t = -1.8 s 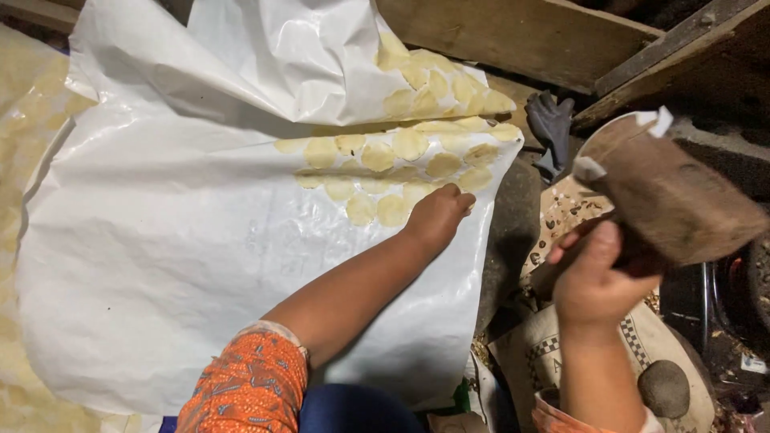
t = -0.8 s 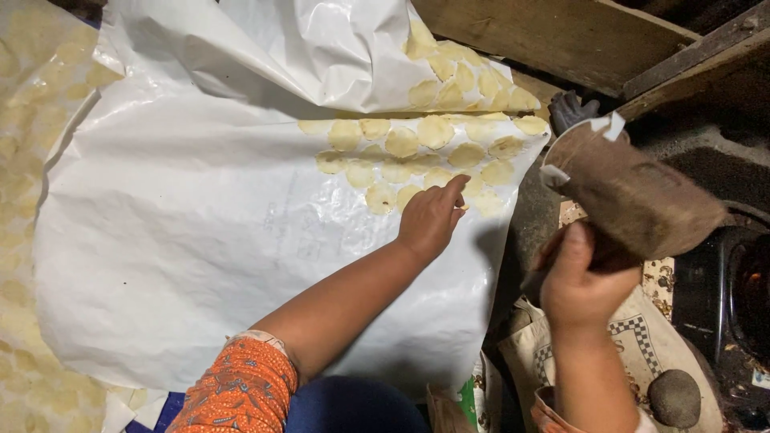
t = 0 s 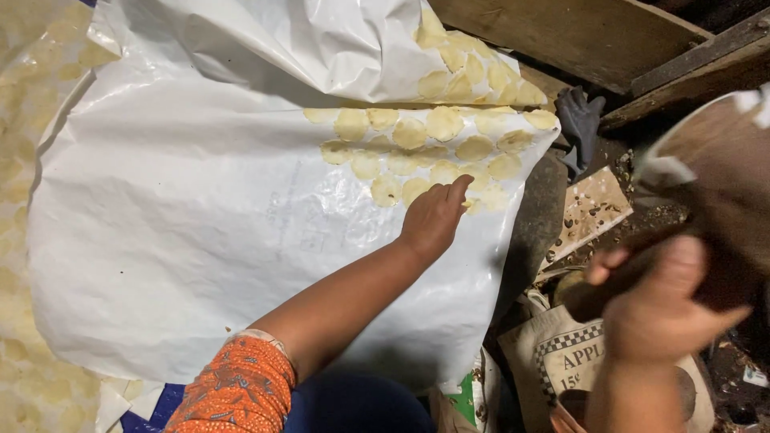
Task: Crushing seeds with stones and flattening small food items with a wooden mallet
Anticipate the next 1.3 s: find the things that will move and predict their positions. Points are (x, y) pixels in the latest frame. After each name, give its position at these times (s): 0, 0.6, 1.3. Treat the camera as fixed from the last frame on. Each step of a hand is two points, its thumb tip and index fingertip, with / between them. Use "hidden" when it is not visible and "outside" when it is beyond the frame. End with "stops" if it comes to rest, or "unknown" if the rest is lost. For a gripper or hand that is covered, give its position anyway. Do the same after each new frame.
wooden mallet: (698, 204) (523, 203) (462, 234)
white plastic sheet with flattened chips: (283, 204) (272, 209) (287, 170)
left hand: (460, 206)/(467, 179) (407, 231)/(394, 180) (426, 176)/(416, 134)
right hand: (666, 235)/(656, 235) (492, 217)/(512, 225) (454, 254)/(471, 250)

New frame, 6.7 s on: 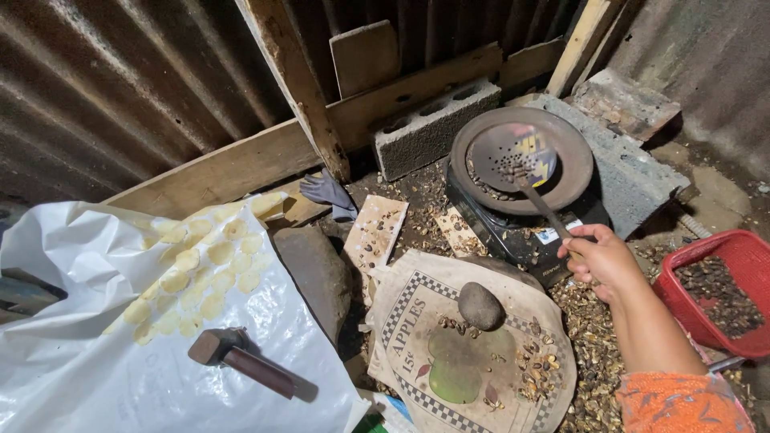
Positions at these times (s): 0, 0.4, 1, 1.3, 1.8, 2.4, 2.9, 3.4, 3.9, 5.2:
round grey stone: (480, 306) (480, 306) (480, 306) (480, 306) (480, 306) (480, 306) (482, 306) (471, 337) (461, 335) (441, 305)
perforated metal ladle with wooden handle: (527, 188) (521, 191) (515, 189) (502, 188) (555, 196) (543, 173) (545, 188) stops
handful of roasted seeds: (510, 171) (504, 178) (481, 178) (429, 237) (441, 318) (435, 317) (410, 317) stops
right hand: (569, 243)/(572, 234) (564, 250)/(569, 239) (564, 254)/(567, 238) (571, 281)/(570, 249) (585, 231)/(588, 222) (567, 243)/(577, 228) (470, 320)/(466, 289) (455, 343)/(457, 322) (450, 339)/(446, 320) (436, 308)/(435, 290)

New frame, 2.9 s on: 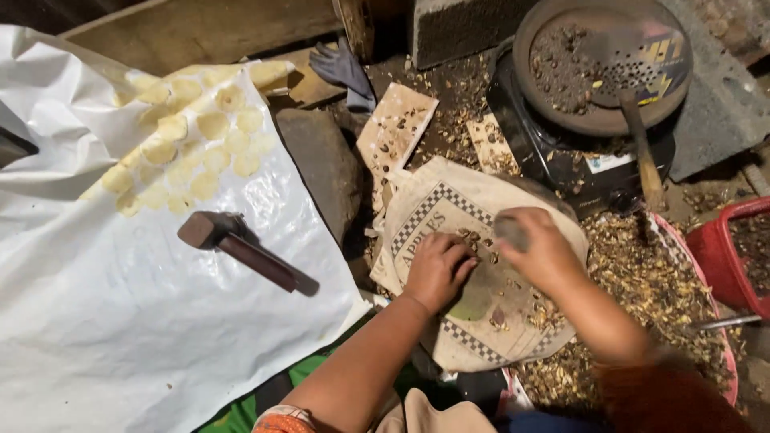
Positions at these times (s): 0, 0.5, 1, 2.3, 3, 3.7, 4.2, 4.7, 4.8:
round grey stone: (513, 233) (498, 265) (487, 262) (475, 227) (459, 225) (446, 230) (528, 244) stops
left hand: (475, 262)/(469, 255) (463, 263)/(462, 250) (456, 259)/(454, 248) (440, 241)/(445, 229) (430, 233)/(433, 224) (443, 250)/(422, 216) (468, 253)/(472, 247) (453, 253)/(452, 245) (450, 252)/(454, 245)
right hand: (501, 247)/(504, 214) (483, 269)/(490, 248) (476, 264)/(477, 244) (467, 229)/(469, 210) (455, 228)/(457, 208) (445, 236)/(441, 214) (486, 264)/(482, 253) (568, 139)/(574, 131) (506, 218)/(506, 212)

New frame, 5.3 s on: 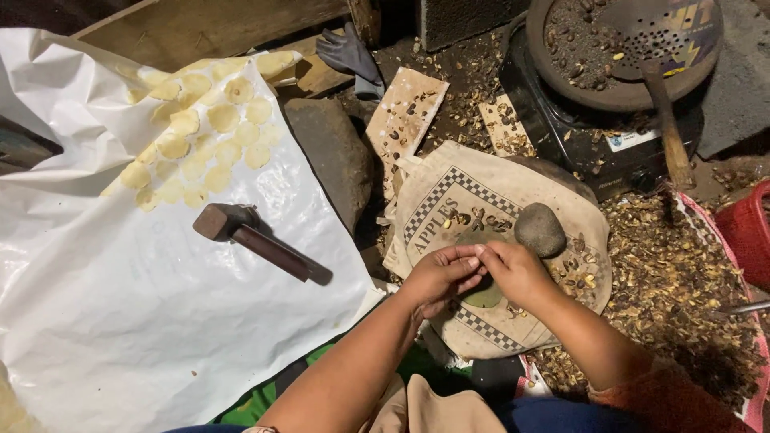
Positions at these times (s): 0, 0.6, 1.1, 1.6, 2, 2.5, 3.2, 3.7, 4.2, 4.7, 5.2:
round grey stone: (540, 230) (540, 230) (538, 225) (484, 253) (524, 218) (534, 225) (534, 225) (534, 225) (534, 225) (534, 225) hidden
handful of roasted seeds: (489, 245) (489, 245) (489, 245) (489, 245) (489, 245) (489, 245) (497, 245) (475, 247) (453, 250) (443, 233) hidden
left hand: (478, 262)/(480, 253) (482, 266)/(478, 261) (464, 266)/(459, 254) (459, 273)/(446, 253) (458, 274)/(452, 260) (438, 245)/(452, 265) (457, 231)/(451, 218) (450, 233)/(466, 239) (449, 232)/(469, 225) (446, 214)/(463, 207) (60, 263)/(96, 247)
right hand: (482, 255)/(483, 269) (484, 261)/(484, 274) (523, 246)/(534, 210) (464, 264)/(474, 244) (498, 245)/(506, 210) (655, 183)/(660, 184) (505, 260)/(508, 256) (499, 243)/(496, 232) (516, 267)/(512, 259) (535, 215)/(530, 197) (262, 265)/(272, 223)

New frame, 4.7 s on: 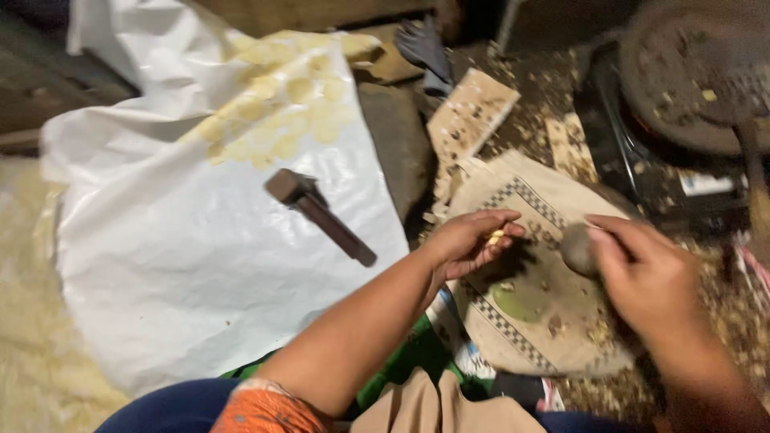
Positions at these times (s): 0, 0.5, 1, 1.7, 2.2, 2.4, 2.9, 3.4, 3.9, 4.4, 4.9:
wooden mallet: (312, 210) (299, 215) (281, 193) (184, 135) (229, 176) (214, 147) (220, 148) (152, 123) (197, 157) (130, 120) (182, 158)
left hand: (501, 219)/(517, 216) (140, 194)/(171, 186) (235, 179)/(238, 180) (222, 191)/(214, 188) (215, 195)/(214, 198) (216, 196)/(207, 194) (195, 209)/(196, 206) (215, 180)/(211, 180) (196, 223)/(193, 211) (171, 178)/(214, 183) (202, 206)/(195, 201)
right hand: (600, 235)/(598, 216) (314, 233)/(329, 196) (288, 203)/(304, 200) (192, 150)/(222, 151) (233, 189)/(261, 181) (222, 163)/(242, 150) (224, 162)/(251, 151) (171, 139)/(167, 126) (204, 171)/(229, 159) (157, 137)/(148, 124) (190, 177)/(220, 165)

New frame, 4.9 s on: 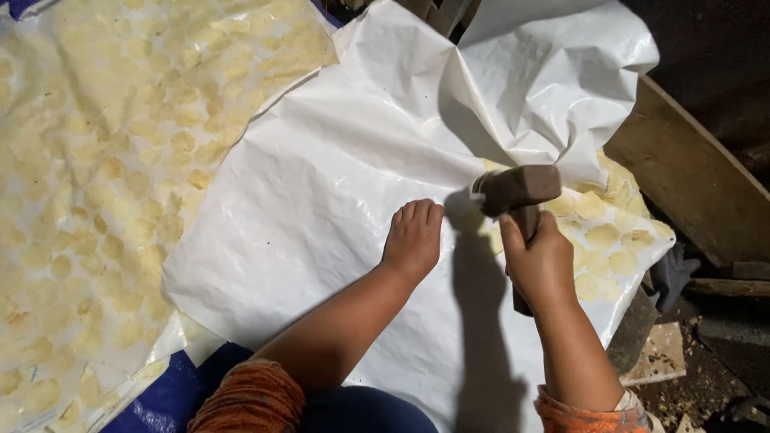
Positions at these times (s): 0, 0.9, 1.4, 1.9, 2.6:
wooden mallet: (520, 212) (614, 240) (510, 256) (501, 247) (504, 276)
left hand: (438, 224)/(439, 215) (465, 251)/(470, 224) (426, 239)/(439, 219) (426, 239)/(440, 223) (419, 234)/(434, 202)
right hand: (496, 223)/(522, 238) (589, 263)/(602, 275) (493, 266)/(515, 284) (485, 258)/(510, 271) (495, 289)/(508, 301)

